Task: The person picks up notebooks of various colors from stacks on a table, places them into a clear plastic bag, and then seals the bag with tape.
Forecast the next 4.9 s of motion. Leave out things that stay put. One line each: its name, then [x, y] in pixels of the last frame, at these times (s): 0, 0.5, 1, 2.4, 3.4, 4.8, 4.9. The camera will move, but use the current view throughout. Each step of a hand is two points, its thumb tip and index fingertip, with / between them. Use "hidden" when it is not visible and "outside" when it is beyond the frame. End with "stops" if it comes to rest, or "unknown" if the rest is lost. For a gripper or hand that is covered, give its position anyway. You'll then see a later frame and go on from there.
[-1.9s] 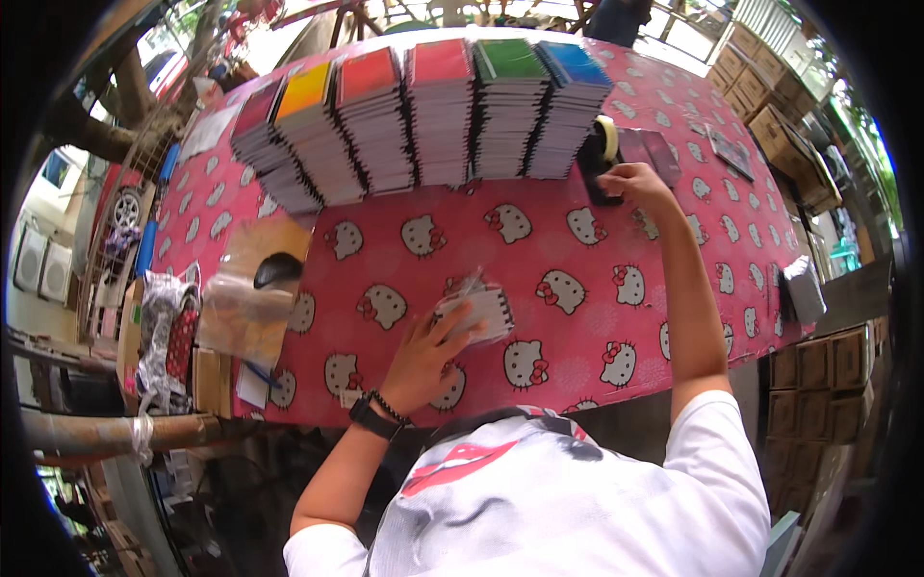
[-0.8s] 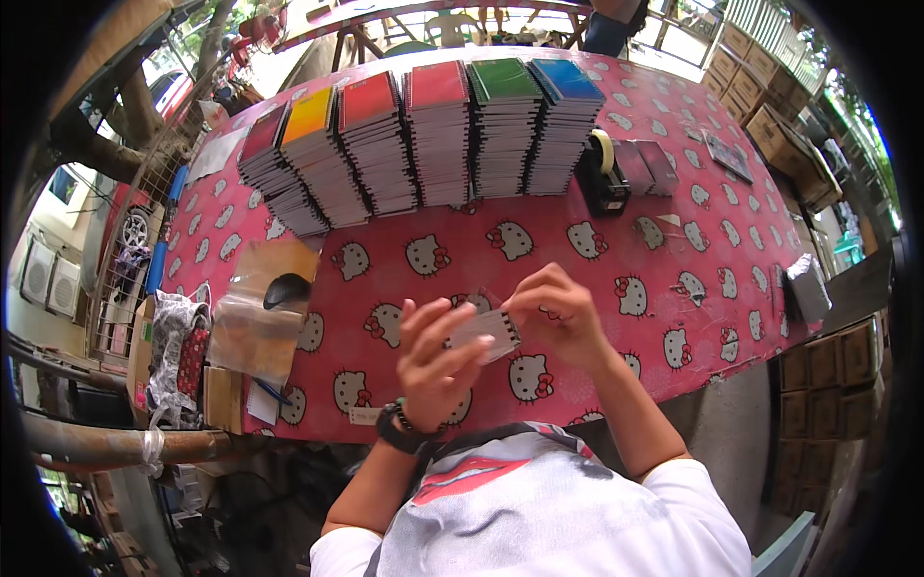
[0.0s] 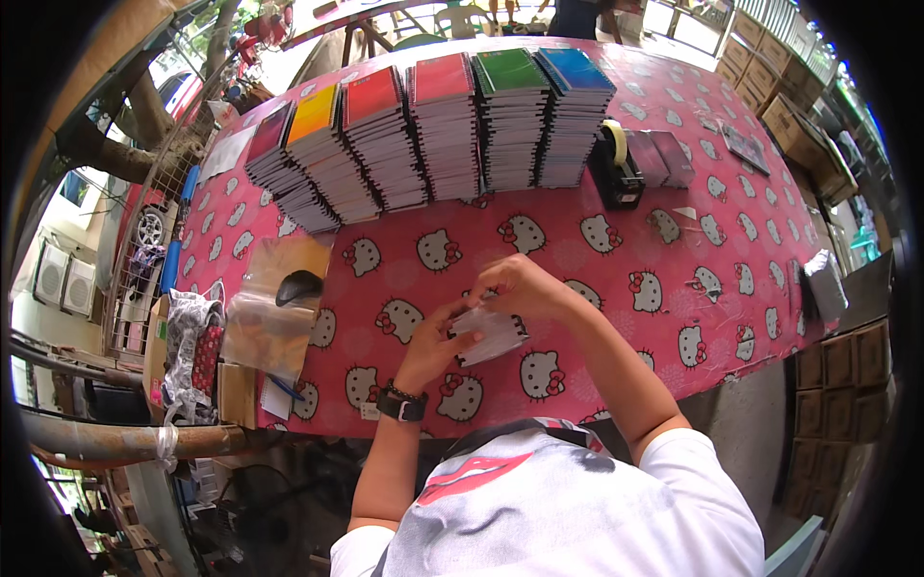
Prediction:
plastic-wrapped notebook bundle: [488, 332] [485, 337] [481, 339] [490, 335] [494, 345] [710, 135] [707, 139]
left hand: [478, 336]/[470, 305] [474, 332]/[469, 308] [488, 357]/[490, 333] [505, 395]/[493, 346] [510, 381]/[513, 323] [487, 319]/[466, 298] [491, 318]/[470, 296]
right hand: [484, 305]/[472, 300] [495, 327]/[487, 308] [499, 356]/[495, 332] [627, 170]/[632, 175] [490, 332]/[496, 307] [688, 155]/[709, 141] [686, 158]/[706, 145]

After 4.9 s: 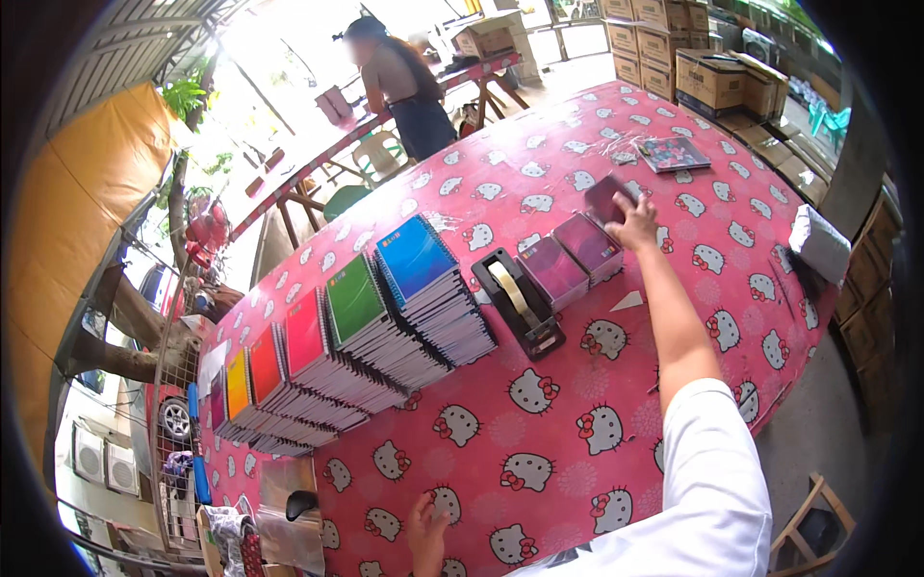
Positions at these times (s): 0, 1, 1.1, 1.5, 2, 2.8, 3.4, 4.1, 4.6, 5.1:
plastic-wrapped notebook bundle: [611, 199] hidden hidden hidden [590, 258] stops
clear plastic wrapping sheet: hidden hidden [297, 541] [300, 539] [294, 542] [350, 518] [413, 531] [540, 486] hidden hidden
pile of clear plastic sheets: [289, 519] [289, 519] [293, 525] [299, 522] [297, 516] [297, 516] [297, 516] [310, 509] [312, 508] [314, 518]
black computer mouse: [302, 505] [302, 505] [302, 505] [302, 505] [302, 505] [302, 505] [302, 505] [302, 505] [302, 505] [297, 482]
left hand: [447, 514]/[427, 495] outside outside outside [286, 539]/[293, 540] [355, 558]/[335, 545] [415, 551]/[413, 538] [276, 533]/[276, 532] [304, 551]/[292, 550] [308, 555]/[295, 551]
right hand: [604, 226]/[618, 195] [335, 557]/[329, 552] [329, 557]/[323, 550] [321, 541]/[327, 539] [295, 529]/[302, 533] outside/[412, 576] [427, 548]/[426, 535] [590, 463]/[581, 458] [345, 485]/[346, 476] [323, 476]/[300, 450]

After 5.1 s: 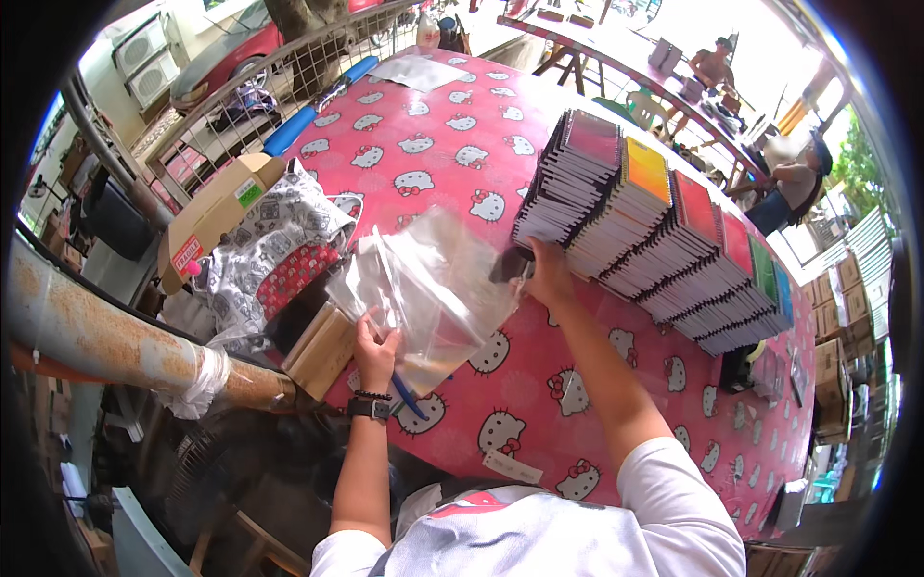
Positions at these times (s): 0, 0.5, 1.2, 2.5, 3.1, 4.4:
clear plastic wrapping sheet: hidden hidden hidden [671, 428] [628, 404] [623, 391]
pile of clear plastic sheets: [426, 296] [443, 284] [434, 280] [444, 297] stops
black computer mouse: [513, 265] [587, 275] [503, 281] [467, 288] stops
left hand: [397, 331]/[382, 310] [422, 303]/[414, 286] [376, 296]/[398, 289] [585, 397]/[598, 371] [552, 417]/[560, 384] [578, 364]/[582, 358]
right hand: [517, 283]/[533, 242] [582, 285]/[600, 281] [489, 287]/[505, 278] [613, 430]/[627, 402] [570, 426]/[579, 396] [622, 327]/[629, 318]

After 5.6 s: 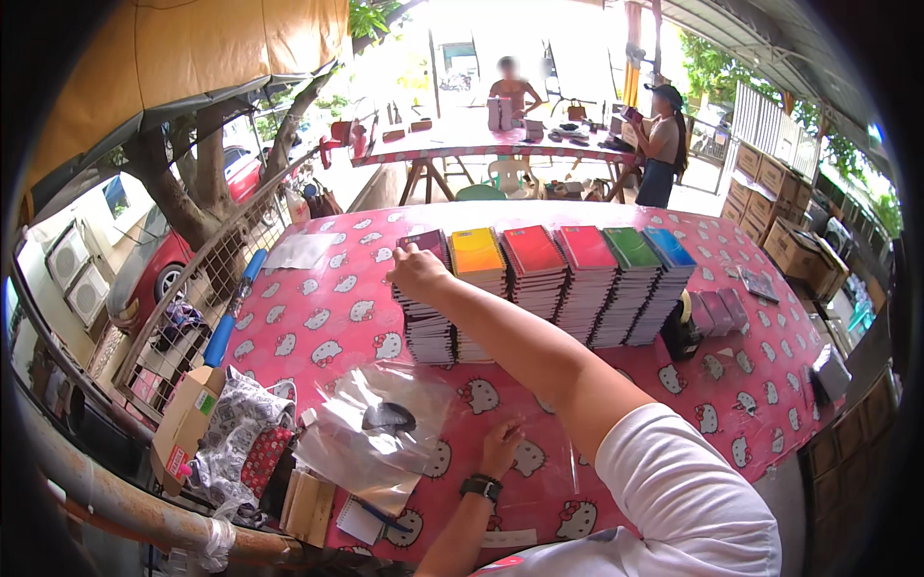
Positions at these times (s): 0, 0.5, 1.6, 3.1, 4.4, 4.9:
purple spiral notebook: [424, 248] [397, 229] [526, 430] hidden hidden hidden
yellow spiral notebook: [475, 251] [475, 251] [458, 255] [535, 441] hidden hidden
red spiral notebook: [531, 250] [531, 250] [531, 250] [528, 314] [530, 441] [514, 425]
pink spiral notebook: [586, 248] [586, 248] [586, 248] [586, 248] [581, 275] [542, 441]
right hand: [399, 283]/[392, 274] [421, 213]/[419, 205] [456, 260]/[455, 247] [574, 295]/[576, 292] [617, 272]/[615, 266] [599, 277]/[602, 257]

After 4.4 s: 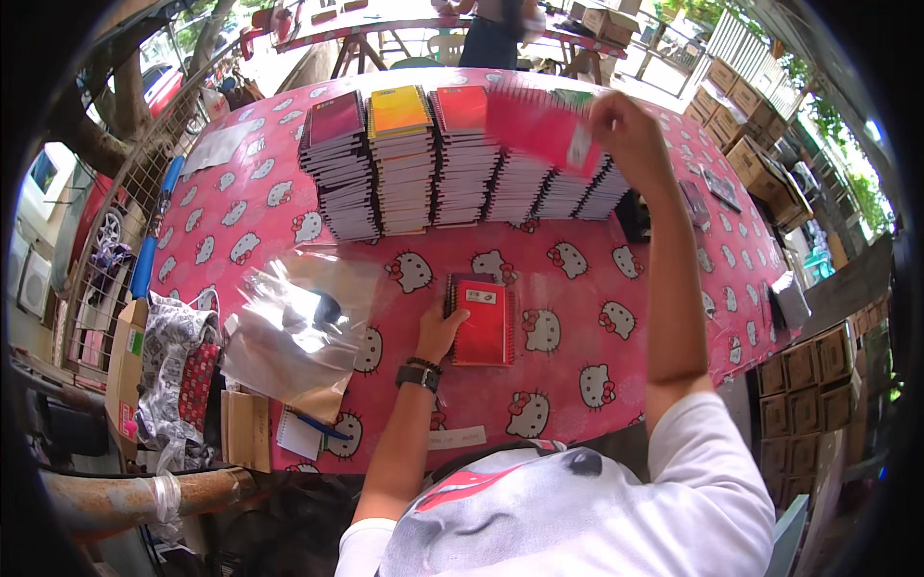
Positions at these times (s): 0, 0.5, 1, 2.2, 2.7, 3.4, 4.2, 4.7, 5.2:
clear plastic wrapping sheet: [505, 332] [505, 332] [505, 332] [505, 332] [505, 332] [505, 332] [550, 328] [548, 323] [528, 319]
red spiral notebook: [481, 322] [462, 302] hidden hidden hidden hidden hidden hidden hidden
pink spiral notebook: [541, 128] [494, 322] [490, 323] hidden hidden hidden hidden hidden hidden
green spiral notebook: [573, 98] [592, 105] [554, 269] hidden hidden hidden hidden hidden hidden
blue spiral notebook: [636, 122] [636, 122] [636, 122] [496, 310] [537, 351] [533, 364] [531, 319] [524, 324] [537, 327]
left hand: [466, 307]/[461, 301] [478, 312]/[464, 300] [473, 306]/[460, 297] [480, 312]/[460, 288] [520, 365]/[512, 312] [520, 379]/[510, 329] [529, 316]/[512, 325] [504, 323]/[491, 313] [526, 343]/[510, 328]
right hand: [586, 132]/[584, 125] [562, 141]/[566, 120] [563, 219]/[556, 216] [520, 332]/[531, 316] [545, 360]/[554, 301] [529, 378]/[544, 324] [593, 327]/[599, 324] [581, 342]/[585, 318] [551, 377]/[540, 361]

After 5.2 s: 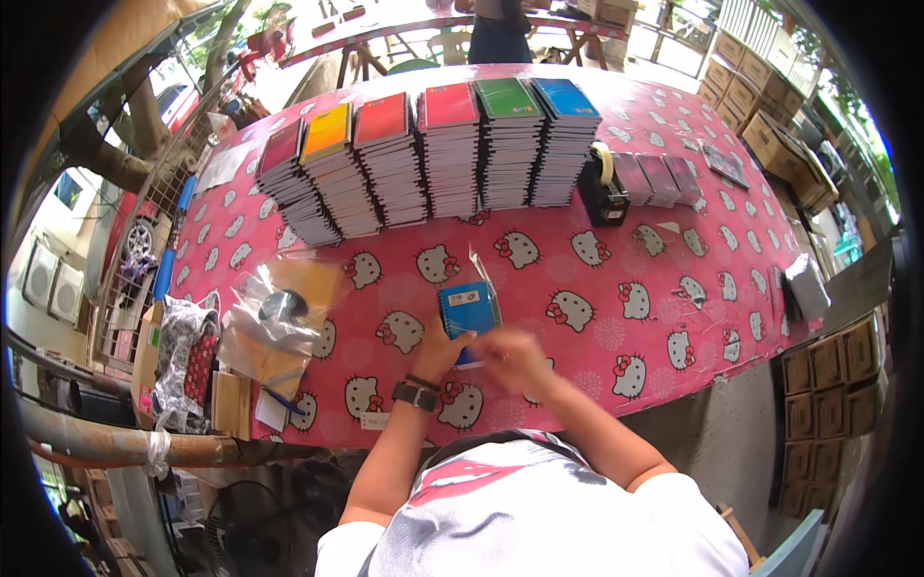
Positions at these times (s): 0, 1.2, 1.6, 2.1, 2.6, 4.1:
clear plastic wrapping sheet: [484, 310] [463, 326] [454, 327] [451, 336] [464, 333] [475, 313]
left hand: [471, 334]/[459, 319] [443, 332]/[453, 334] [426, 329]/[413, 321] [410, 371]/[393, 356] [449, 358]/[453, 347] [473, 352]/[467, 310]
right hand: [482, 368]/[469, 350] [477, 337]/[475, 303] [478, 334]/[474, 300] [468, 333]/[465, 313] [464, 322]/[476, 320] [468, 371]/[461, 291]

